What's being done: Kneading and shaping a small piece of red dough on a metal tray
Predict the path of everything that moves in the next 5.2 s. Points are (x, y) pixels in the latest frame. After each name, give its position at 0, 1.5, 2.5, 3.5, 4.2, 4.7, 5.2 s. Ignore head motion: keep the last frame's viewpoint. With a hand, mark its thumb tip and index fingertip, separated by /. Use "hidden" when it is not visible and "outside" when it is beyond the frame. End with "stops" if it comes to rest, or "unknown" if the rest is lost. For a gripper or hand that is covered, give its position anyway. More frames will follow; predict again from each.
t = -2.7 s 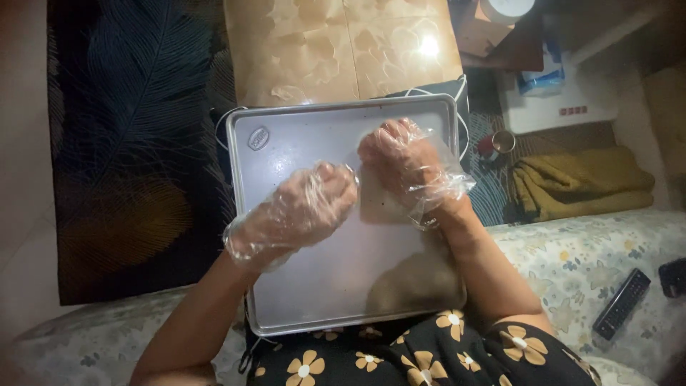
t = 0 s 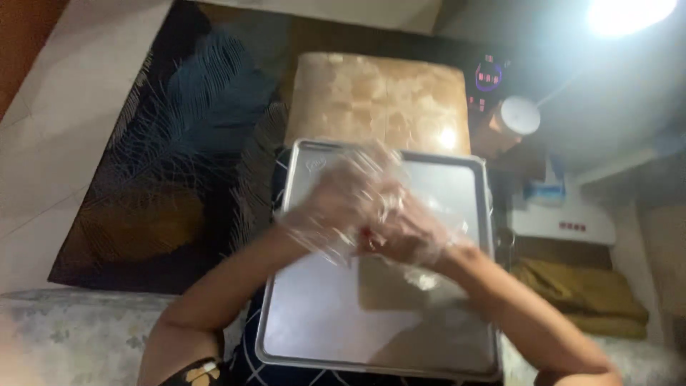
small piece of red dough: (368, 233) (372, 228) (374, 226) (366, 217) stops
left hand: (323, 188)/(343, 188) (326, 177)/(329, 175) (355, 208)/(354, 185) (370, 229)/(369, 184) (358, 224)/(371, 196) (361, 229)/(374, 200) (365, 225)/(351, 219)
right hand: (369, 250)/(362, 224) (371, 211)/(359, 188) (370, 214)/(366, 189) (360, 217)/(362, 196) (369, 217)/(370, 209) (363, 222)/(358, 196) (367, 224)/(369, 217)

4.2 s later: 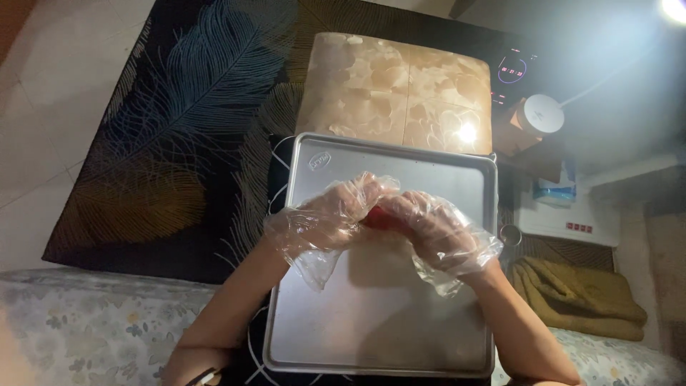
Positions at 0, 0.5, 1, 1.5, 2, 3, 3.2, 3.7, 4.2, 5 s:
small piece of red dough: (382, 219) (391, 222) (384, 221) (398, 223) (387, 220) (380, 219) (394, 227) stops
left hand: (381, 231)/(397, 202) (385, 238)/(400, 206) (387, 231)/(372, 224) (368, 223)/(359, 220) (369, 223)/(369, 219) (358, 226)/(355, 227) (359, 227)/(357, 227) (359, 227)/(361, 226) (364, 224)/(366, 226) (374, 224)/(365, 219)
right hand: (394, 224)/(393, 214) (389, 231)/(383, 202) (389, 229)/(390, 222) (409, 229)/(395, 209) (388, 223)/(380, 207) (381, 231)/(385, 226) (396, 254)/(388, 209) (397, 222)/(396, 229) (416, 260)/(388, 213) (390, 252)/(392, 215)

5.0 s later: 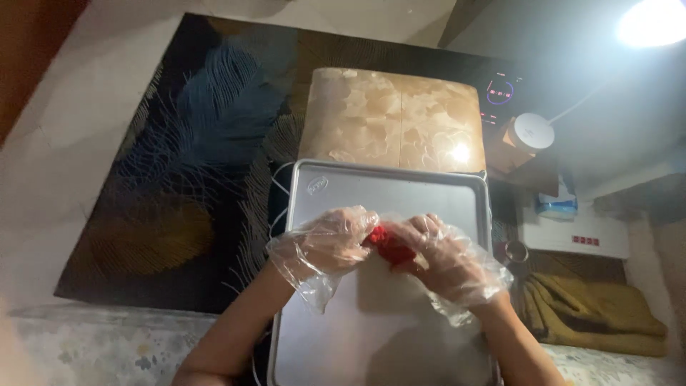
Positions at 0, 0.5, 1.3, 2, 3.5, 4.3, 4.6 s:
left hand: (373, 241)/(365, 237) (373, 254)/(362, 238) (376, 242)/(379, 232) (367, 262)/(360, 260) (381, 234)/(378, 236) (369, 254)/(367, 253) (369, 264)/(365, 253)
right hand: (390, 268)/(390, 232) (398, 249)/(399, 215) (399, 254)/(388, 218) (387, 243)/(392, 249) (413, 230)/(390, 214) (380, 252)/(385, 241) (386, 258)/(389, 239)

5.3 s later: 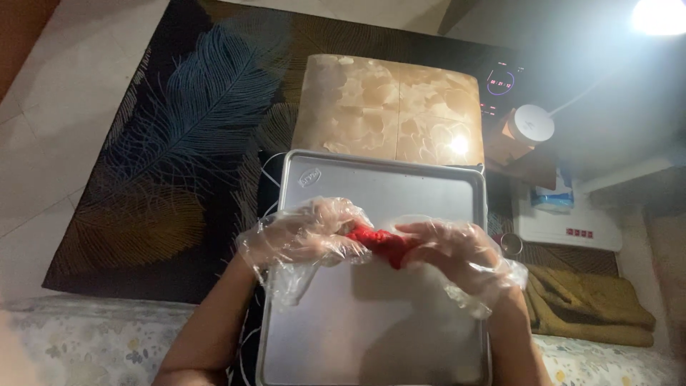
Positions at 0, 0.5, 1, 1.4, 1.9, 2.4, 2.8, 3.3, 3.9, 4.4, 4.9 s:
small piece of red dough: (383, 243) (392, 242) (383, 244) (381, 246) (386, 257) (383, 255) (375, 255) (370, 255) (366, 246) (341, 253) (344, 257)
left hand: (365, 255)/(359, 252) (365, 250)/(365, 239) (324, 228)/(326, 221) (327, 235)/(330, 228) (354, 261)/(358, 251) (367, 280)/(371, 256) (359, 252)/(361, 253) (264, 246)/(333, 239) (327, 234)/(318, 238) (333, 234)/(337, 216) (350, 223)/(340, 228)
right hand: (398, 256)/(390, 222) (385, 252)/(391, 247) (389, 261)/(390, 241) (393, 265)/(377, 227) (391, 262)/(384, 245) (403, 274)/(395, 233) (378, 270)/(372, 236) (370, 265)/(364, 245) (358, 258)/(362, 233) (341, 272)/(330, 257) (341, 272)/(336, 268)

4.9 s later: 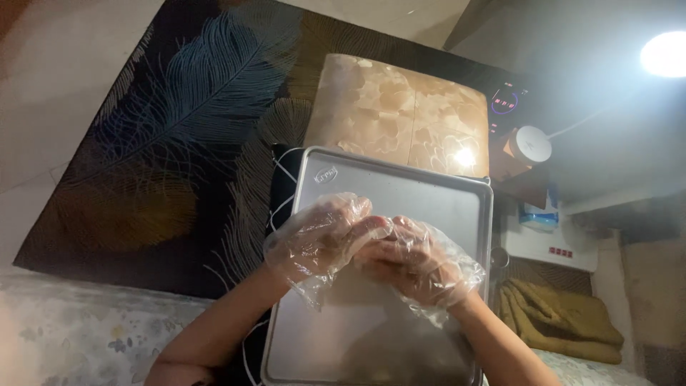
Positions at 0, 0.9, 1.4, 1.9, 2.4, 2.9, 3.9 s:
small piece of red dough: (369, 252) (372, 258) (373, 252) (395, 252) (402, 254) stops
left hand: (376, 220)/(374, 222) (374, 235)/(382, 222) (372, 227)/(382, 221) (328, 240)/(362, 229) (371, 257)/(377, 247) (377, 274)/(371, 247) (383, 261)/(372, 260)
right hand: (366, 266)/(360, 262) (380, 276)/(378, 240) (375, 257)/(366, 252) (397, 263)/(393, 246) (398, 274)/(397, 234) (407, 262)/(397, 240) (404, 261)/(398, 248)

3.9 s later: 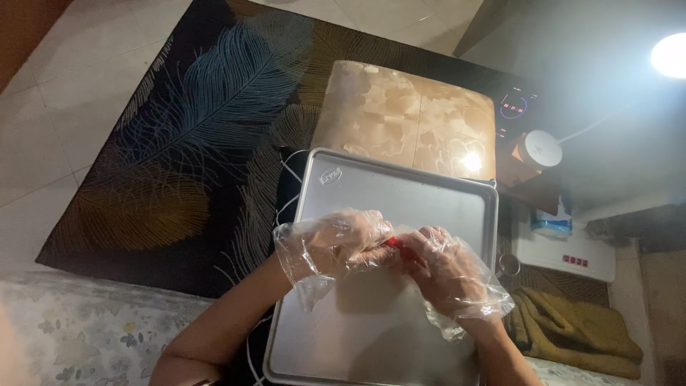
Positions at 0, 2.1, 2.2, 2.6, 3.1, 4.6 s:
small piece of red dough: (399, 248) (382, 245) (381, 247) (394, 249) stops
left hand: (380, 259)/(369, 257) (336, 239)/(369, 242) (385, 256)/(383, 247) (369, 251)/(374, 244) (378, 253)/(376, 243) (344, 218)/(388, 236)

